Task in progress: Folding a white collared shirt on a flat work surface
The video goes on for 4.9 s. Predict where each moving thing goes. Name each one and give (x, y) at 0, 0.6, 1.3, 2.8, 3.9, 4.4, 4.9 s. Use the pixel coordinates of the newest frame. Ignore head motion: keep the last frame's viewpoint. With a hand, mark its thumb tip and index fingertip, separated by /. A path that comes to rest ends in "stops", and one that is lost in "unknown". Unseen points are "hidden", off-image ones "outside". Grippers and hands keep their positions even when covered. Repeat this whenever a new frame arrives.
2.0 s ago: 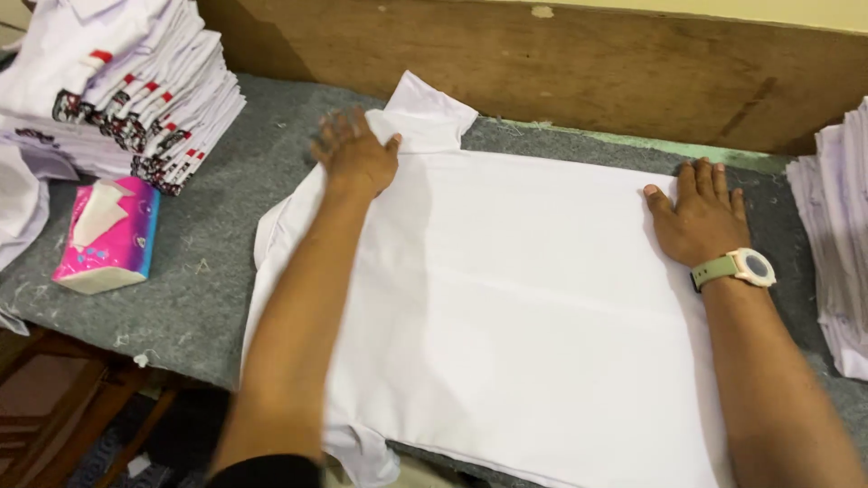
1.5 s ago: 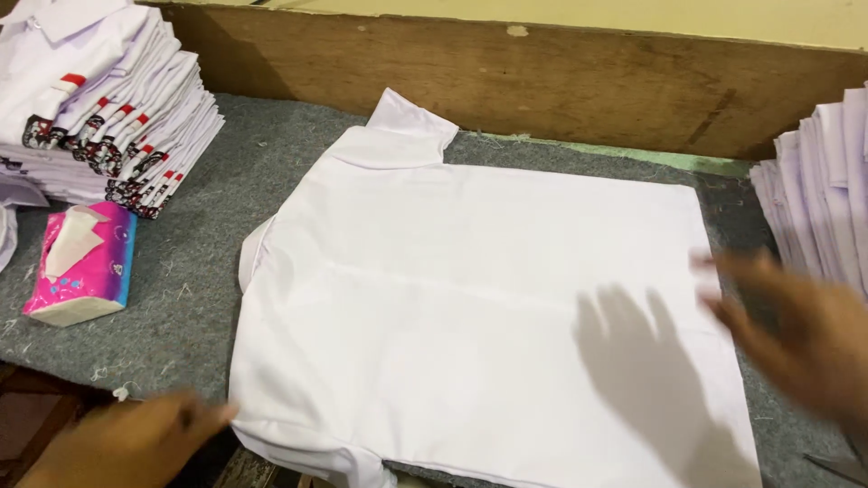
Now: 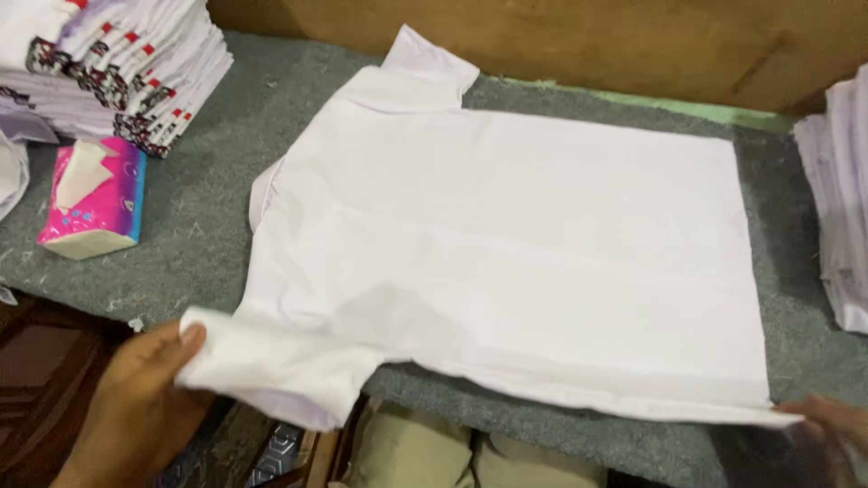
white collared short-sleeve shirt: (481, 241) (488, 220) (488, 226) (488, 223) (482, 220) (480, 219) (471, 221)
left hand: (203, 337)/(228, 335) (314, 164)/(315, 177) (270, 281)/(263, 275) (361, 173)/(344, 171) (434, 329)/(443, 269) (460, 338)/(473, 286) (516, 319)/(496, 310)
right hand: (783, 411)/(803, 398) (776, 300)/(761, 297) (764, 340)/(779, 310) (767, 325)/(783, 326) (775, 347)/(792, 331) (539, 330)/(544, 286) (551, 319)/(582, 328)

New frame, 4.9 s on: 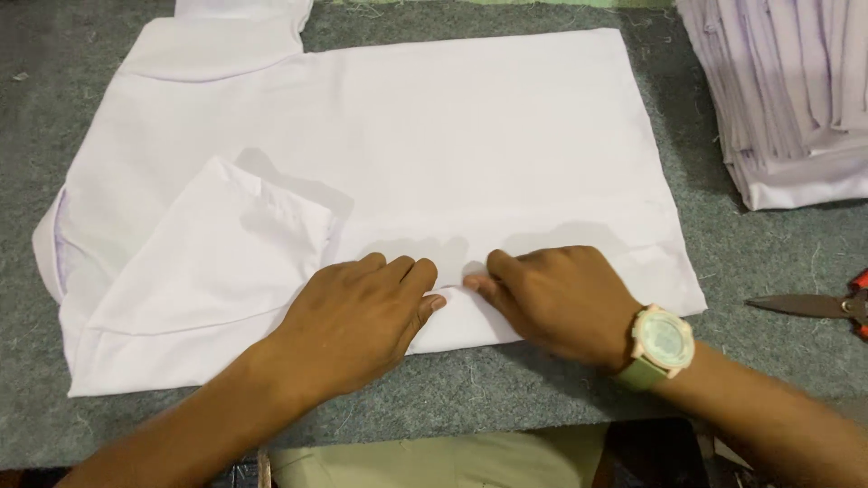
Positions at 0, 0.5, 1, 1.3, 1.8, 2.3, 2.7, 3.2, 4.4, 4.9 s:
left hand: (435, 302)/(412, 297) (426, 297)/(387, 309) (421, 283)/(394, 264) (155, 185)/(139, 169) (197, 149)/(185, 177) (200, 157)/(193, 188) (200, 160)/(186, 175) (215, 162)/(192, 174) (119, 369)/(100, 403) (69, 354)/(33, 332)
right hand: (474, 286)/(509, 282) (646, 244)/(667, 253) (653, 237)/(690, 243) (587, 212)/(602, 208) (316, 215)/(334, 206) (313, 232)/(304, 214) (278, 349)/(248, 272) (286, 320)/(268, 242) (312, 382)/(269, 316) (349, 349)/(335, 287)

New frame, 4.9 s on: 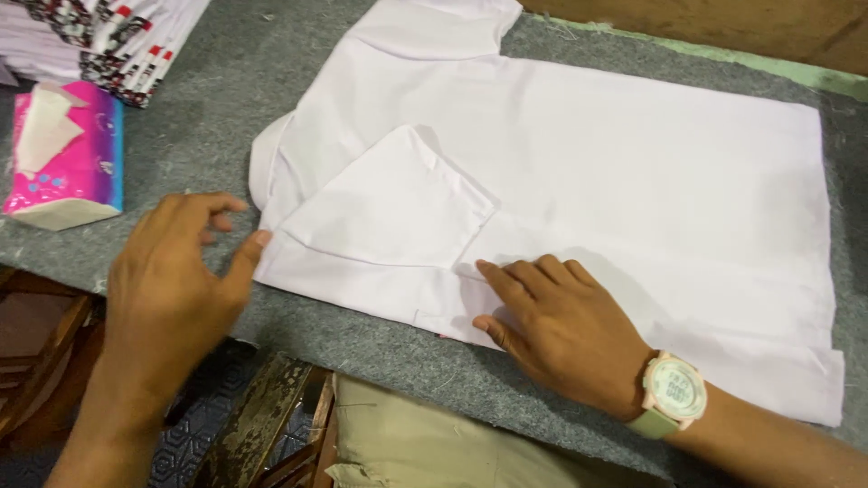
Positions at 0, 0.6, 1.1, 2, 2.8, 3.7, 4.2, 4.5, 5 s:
left hand: (265, 244)/(247, 219) (482, 251)/(486, 204) (482, 248)/(484, 193) (494, 285)/(505, 225) (439, 196)/(426, 142) (496, 184)/(493, 188) (490, 174)/(496, 182) (476, 144)/(496, 134) (391, 129)/(389, 116)
right hand: (476, 324)/(477, 267) (545, 295)/(565, 292) (721, 318)/(741, 324) (657, 325)/(665, 282) (442, 268)/(445, 203) unknown

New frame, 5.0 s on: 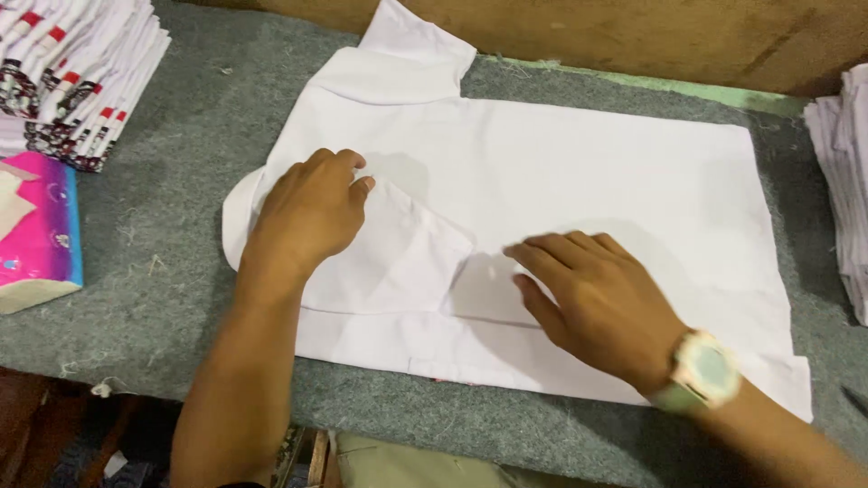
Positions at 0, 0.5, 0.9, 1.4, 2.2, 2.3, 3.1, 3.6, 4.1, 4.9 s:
left hand: (362, 181)/(358, 166) (338, 200)/(355, 189) (329, 191)/(349, 200) (357, 209)/(348, 195) (334, 232)/(345, 197) (328, 230)/(346, 197) (400, 248)/(383, 227) (375, 246)/(370, 204) (242, 304)/(235, 323) (244, 298)/(243, 307)
right hand: (521, 284)/(513, 251) (437, 273)/(468, 235) (452, 293)/(448, 238) (438, 295)/(417, 272) (439, 307)/(410, 292) (440, 309)/(415, 291) (433, 326)/(417, 305) (435, 331)/(417, 305) (421, 257)/(417, 248) (325, 188)/(305, 153)

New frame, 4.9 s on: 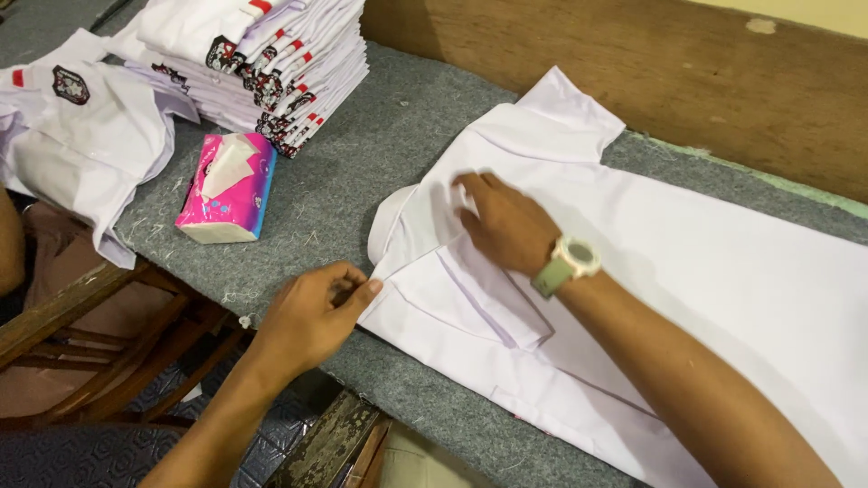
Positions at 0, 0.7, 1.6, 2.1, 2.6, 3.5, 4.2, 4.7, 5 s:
left hand: (375, 286)/(369, 293) (371, 258)/(371, 274) (382, 247)/(376, 254) (383, 247)/(379, 250) (380, 246)/(377, 253) (395, 226)/(398, 209) (398, 204)/(400, 188) (376, 264)/(358, 257) (380, 281)/(365, 255)
right hand: (464, 214)/(455, 181) (420, 170)/(427, 185) (415, 189)/(415, 192) (414, 191)/(417, 194) (410, 190)/(413, 193) (414, 204)/(415, 202) (409, 200)/(410, 196) (407, 172)/(427, 183) (391, 181)/(423, 191)

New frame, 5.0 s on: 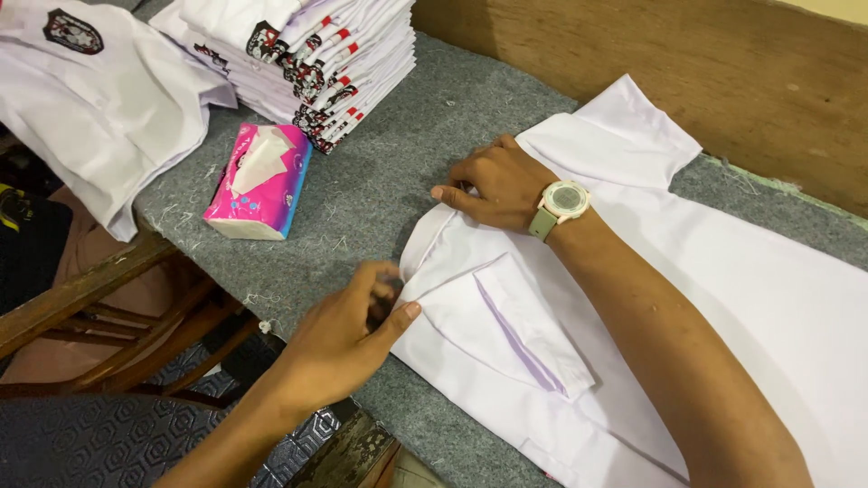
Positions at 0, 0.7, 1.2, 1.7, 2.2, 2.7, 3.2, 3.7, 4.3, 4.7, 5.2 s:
white collared short-sleeve shirt: (637, 331) (646, 334) (644, 334) (647, 334) (642, 334) (645, 336) (641, 330) (642, 329) (673, 360) (665, 358) (678, 360)
left hand: (415, 307)/(399, 272) (411, 310)/(410, 283) (415, 321)/(413, 277) (408, 322)/(409, 294) (400, 313)/(407, 296) (422, 293)/(416, 297) (407, 283)/(404, 293) (395, 285)/(387, 270) (589, 319)/(560, 314) (557, 387)/(556, 331) (647, 460)/(665, 426)
right hand: (434, 192)/(466, 204) (449, 197)/(471, 206) (450, 202)/(466, 205) (454, 203)/(456, 202) (457, 187)/(457, 186) (485, 197)/(479, 197) (478, 186)/(480, 195) (519, 157)/(513, 159) (600, 433)/(596, 367) (578, 429)/(568, 390) outside

